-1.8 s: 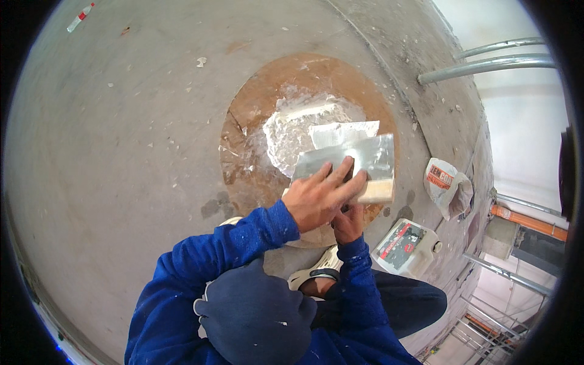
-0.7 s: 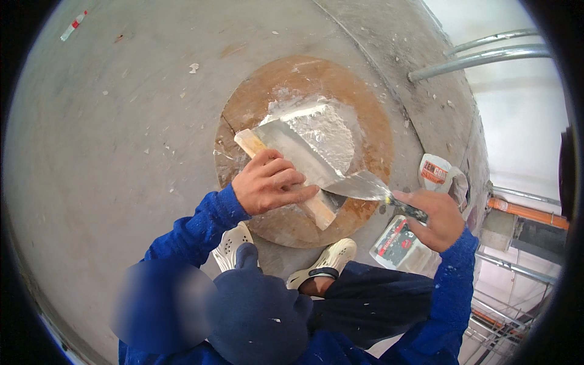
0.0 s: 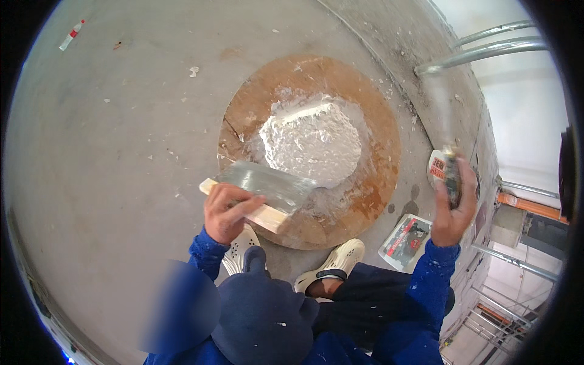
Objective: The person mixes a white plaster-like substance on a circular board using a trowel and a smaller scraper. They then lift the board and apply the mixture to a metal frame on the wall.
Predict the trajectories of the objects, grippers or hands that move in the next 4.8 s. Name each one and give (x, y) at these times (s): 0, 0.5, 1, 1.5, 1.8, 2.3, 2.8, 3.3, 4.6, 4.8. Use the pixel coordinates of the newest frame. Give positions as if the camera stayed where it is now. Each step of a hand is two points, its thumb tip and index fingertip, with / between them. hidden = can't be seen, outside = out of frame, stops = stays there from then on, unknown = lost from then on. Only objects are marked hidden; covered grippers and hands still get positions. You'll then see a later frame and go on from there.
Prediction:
wide steel trowel with wooden grip: (260, 194) (221, 158) (246, 172) (297, 195) (274, 173) (240, 94) (231, 58) (231, 131) (211, 144) (210, 153)
scraper with black and yellow handle: (449, 146) (388, 172) (377, 176) (325, 141) (244, 122) (187, 45) (177, 30) (192, 95) (172, 140) (170, 154)
left hand: (253, 211)/(263, 199) (219, 165)/(208, 154) (232, 173)/(229, 161) (287, 184)/(307, 167) (256, 168)/(258, 159) (235, 79)/(234, 77) (219, 38)/(226, 46) (218, 119)/(219, 116) (194, 138)/(197, 136) (195, 148)/(197, 147)
right hand: (442, 184)/(457, 156) (388, 200)/(398, 183) (366, 198)/(370, 195) (330, 199)/(333, 173) (383, 165)/(378, 155) (426, 128)/(426, 121) (404, 146)/(405, 145) (394, 156)/(393, 154) (389, 174)/(399, 168) (384, 184)/(390, 177)

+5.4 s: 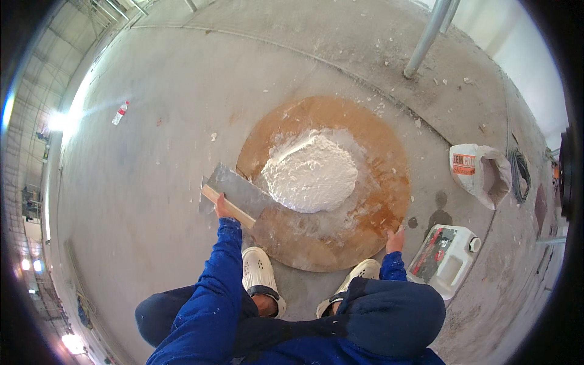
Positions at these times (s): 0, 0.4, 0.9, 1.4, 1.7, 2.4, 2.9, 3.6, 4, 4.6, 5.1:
round wooden board with white plaster: (323, 182) (323, 182) (330, 171) (329, 182) (331, 184) (356, 175) (329, 152) (61, 109) (67, 116) (70, 91) (71, 77)
wide steel trowel with wooden grip: (237, 196) (238, 188) (244, 194) (242, 212) (250, 216) (282, 212) (227, 226) (58, 277) (31, 252) (47, 203) (39, 186)
scraper with black and yellow handle: (205, 201) (207, 193) (210, 200) (213, 182) (224, 188) (204, 199) (185, 211) (43, 270) hidden (35, 221) (29, 196)
left hand: (221, 193)/(224, 193) (224, 185)/(229, 182) (233, 192)/(234, 191) (234, 207)/(215, 202) (242, 211)/(241, 214) (237, 219)/(240, 214) (210, 226)/(217, 219) (50, 285)/(58, 271) unknown
right hand: (387, 229)/(400, 223) (402, 218)/(400, 218) (406, 204)/(415, 194) (403, 216)/(399, 212) (405, 220)/(401, 216) (405, 203)/(404, 200) (451, 166)/(450, 163) unknown

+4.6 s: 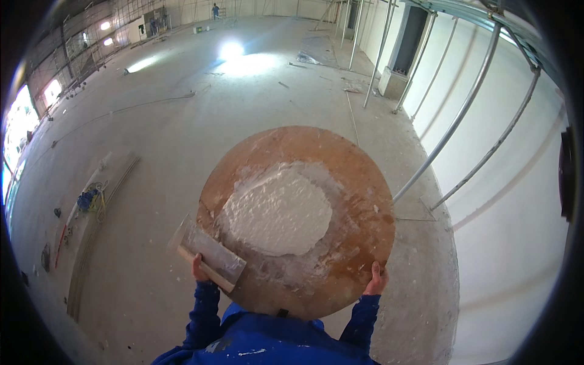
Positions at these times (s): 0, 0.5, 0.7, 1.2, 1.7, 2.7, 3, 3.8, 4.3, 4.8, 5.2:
round wooden board with white plaster: (296, 221) (304, 221) (303, 219) (294, 224) (286, 238) (310, 142) (288, 125) (304, 115) (387, 21) (286, 109) (286, 109)
wide steel trowel with wooden grip: (213, 258) (215, 238) (217, 232) (230, 216) (256, 201) (257, 112) (245, 95) (239, 84) (236, 78) hidden hidden
scraper with black and yellow handle: (180, 235) (190, 212) (192, 209) (210, 188) (234, 182) (253, 121) (247, 103) (227, 97) (217, 95) hidden hidden
left hand: (195, 258)/(204, 251) (202, 236)/(211, 228) (203, 231)/(213, 221) (217, 209)/(227, 203) (242, 194)/(250, 190) (248, 116)/(258, 104) (245, 92)/(248, 85) (217, 109)/(221, 98) (229, 85)/(232, 76) (189, 138)/(188, 131) (255, 190)/(259, 189)
right hand: (377, 262)/(376, 259) (370, 284)/(373, 278) (366, 280)/(368, 276) (357, 301)/(363, 294) (356, 324)/(371, 312) (424, 258)/(446, 253) (251, 181)/(233, 185) (271, 99)/(263, 96) (404, 5)/outside (285, 133)/(291, 120) (315, 138)/(316, 126)

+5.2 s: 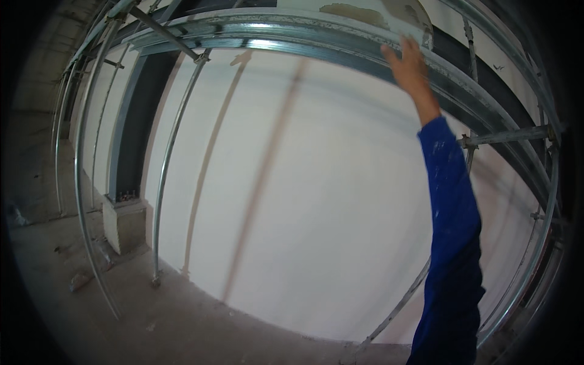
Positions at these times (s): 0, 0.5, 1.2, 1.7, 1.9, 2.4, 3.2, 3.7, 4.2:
round wooden board with white plaster: (363, 16) (375, 16) (301, 15) stops
wide steel trowel with wooden grip: hidden hidden (191, 341) (209, 311) (195, 323) (218, 250) (278, 105) outside hidden
scraper with black and yellow handle: hidden hidden (162, 328) (175, 298) (178, 290) (187, 266) hidden hidden (161, 270)
left hand: (136, 305)/(139, 299) (189, 292)/(192, 293) (192, 338)/(194, 338) (203, 301)/(202, 307) (188, 308)/(205, 312) (195, 272)/(197, 287) (193, 301)/(196, 308) (187, 294)/(190, 301) (164, 279)/(167, 289)
right hand: (383, 50)/(401, 32) (394, 12)/outside (241, 332)/(236, 326) (241, 316)/(244, 301) (219, 321)/(217, 315) (237, 256)/(238, 248) outside outside outside

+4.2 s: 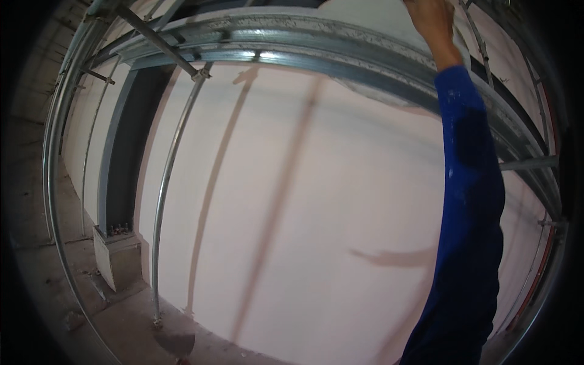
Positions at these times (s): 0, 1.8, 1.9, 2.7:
scraper with black and yellow handle: (176, 349) (219, 334) (212, 333) (316, 77)
left hand: (182, 358)/outside (216, 349)/(221, 354) (209, 349)/(215, 352) (223, 349)/(230, 349)
right hand: outside (410, 12)/(408, 0) (410, 39)/(410, 24) (362, 117)/(366, 100)

